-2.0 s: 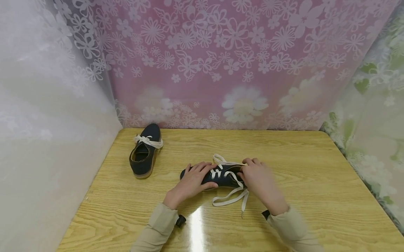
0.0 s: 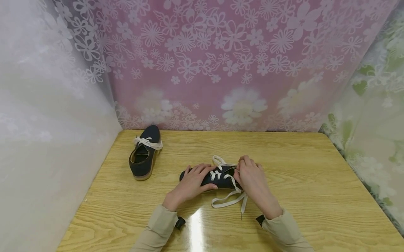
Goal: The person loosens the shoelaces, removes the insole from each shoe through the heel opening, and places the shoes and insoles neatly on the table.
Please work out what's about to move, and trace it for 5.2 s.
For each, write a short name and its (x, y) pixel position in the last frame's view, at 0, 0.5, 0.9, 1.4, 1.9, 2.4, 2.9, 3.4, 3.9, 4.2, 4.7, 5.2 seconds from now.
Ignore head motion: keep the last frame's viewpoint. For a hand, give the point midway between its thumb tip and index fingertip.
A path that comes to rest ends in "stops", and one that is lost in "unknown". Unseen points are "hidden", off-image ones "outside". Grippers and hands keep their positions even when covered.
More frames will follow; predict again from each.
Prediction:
black insole: hidden (233, 174) (240, 173) (240, 174) (243, 174) (244, 174) (249, 174) (257, 175) (265, 176) (272, 167) (273, 162) (282, 163)
right hand: (242, 169) (240, 168) (257, 162) (238, 179) (250, 178) (243, 179) (240, 179) (249, 180) (255, 180) (266, 170) (267, 164) (276, 162)

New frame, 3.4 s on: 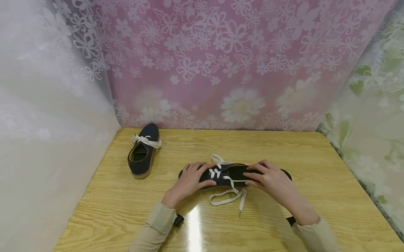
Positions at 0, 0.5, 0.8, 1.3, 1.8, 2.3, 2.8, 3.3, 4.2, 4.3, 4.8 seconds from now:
black insole: (256, 174) (264, 174) (270, 165) (272, 161) (281, 162) (280, 177) (278, 182) (280, 176) (284, 164) stops
right hand: (248, 179) (254, 178) (264, 169) (265, 163) (274, 160) (276, 177) (272, 177) (275, 176) (275, 163) stops

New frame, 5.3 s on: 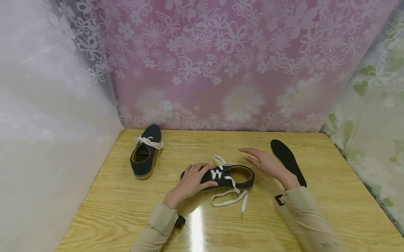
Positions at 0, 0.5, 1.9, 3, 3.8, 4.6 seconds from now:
navy sneaker with white laces: (217, 177) (217, 177) (217, 178) (211, 175) stops
left hand: (221, 174) (221, 174) (224, 199) (203, 183) (199, 161) (209, 176)
right hand: (246, 154) (224, 163) (237, 162) (228, 177) (223, 165) (219, 179)

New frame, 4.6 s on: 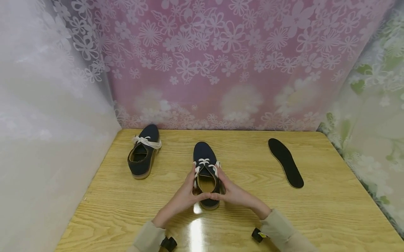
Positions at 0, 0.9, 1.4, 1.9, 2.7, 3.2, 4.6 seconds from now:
navy sneaker with white laces: (206, 174) (197, 169) (186, 162) (180, 154) stops
navy sneaker with white laces: (144, 152) (144, 152) (144, 152) (144, 152) (144, 152) (144, 152) (148, 159)
left hand: (207, 175) (197, 173) (186, 166) (177, 158) (167, 148) (138, 147) (147, 154)
right hand: (217, 178) (206, 176) (194, 167) (187, 158) (191, 148) (179, 154) (154, 176)

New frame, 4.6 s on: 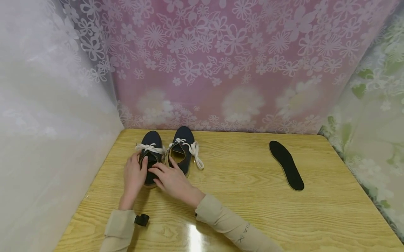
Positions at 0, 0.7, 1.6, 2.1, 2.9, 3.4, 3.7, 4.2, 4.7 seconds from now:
navy sneaker with white laces: (151, 158) (154, 176) (152, 183) (167, 190) (175, 191) (188, 192) (194, 193) (211, 192) (223, 189)
left hand: (149, 153) (158, 162) (147, 161) (155, 169) (169, 180) (182, 188) (188, 190) (204, 190) (215, 185)
right hand: (156, 175) (168, 188) (168, 187) (187, 188) (194, 187) (210, 185) (211, 188) (227, 185) (238, 181)

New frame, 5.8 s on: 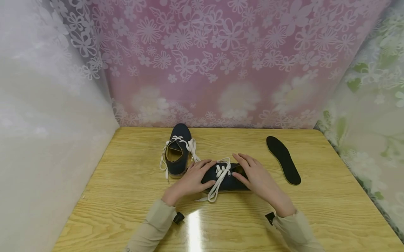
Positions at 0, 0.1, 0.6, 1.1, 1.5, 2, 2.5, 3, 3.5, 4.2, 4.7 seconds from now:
right hand: (236, 165) (233, 166) (227, 171) (231, 165) (229, 168) (229, 167) (231, 172) (229, 171) (228, 162) (228, 168) (231, 161)

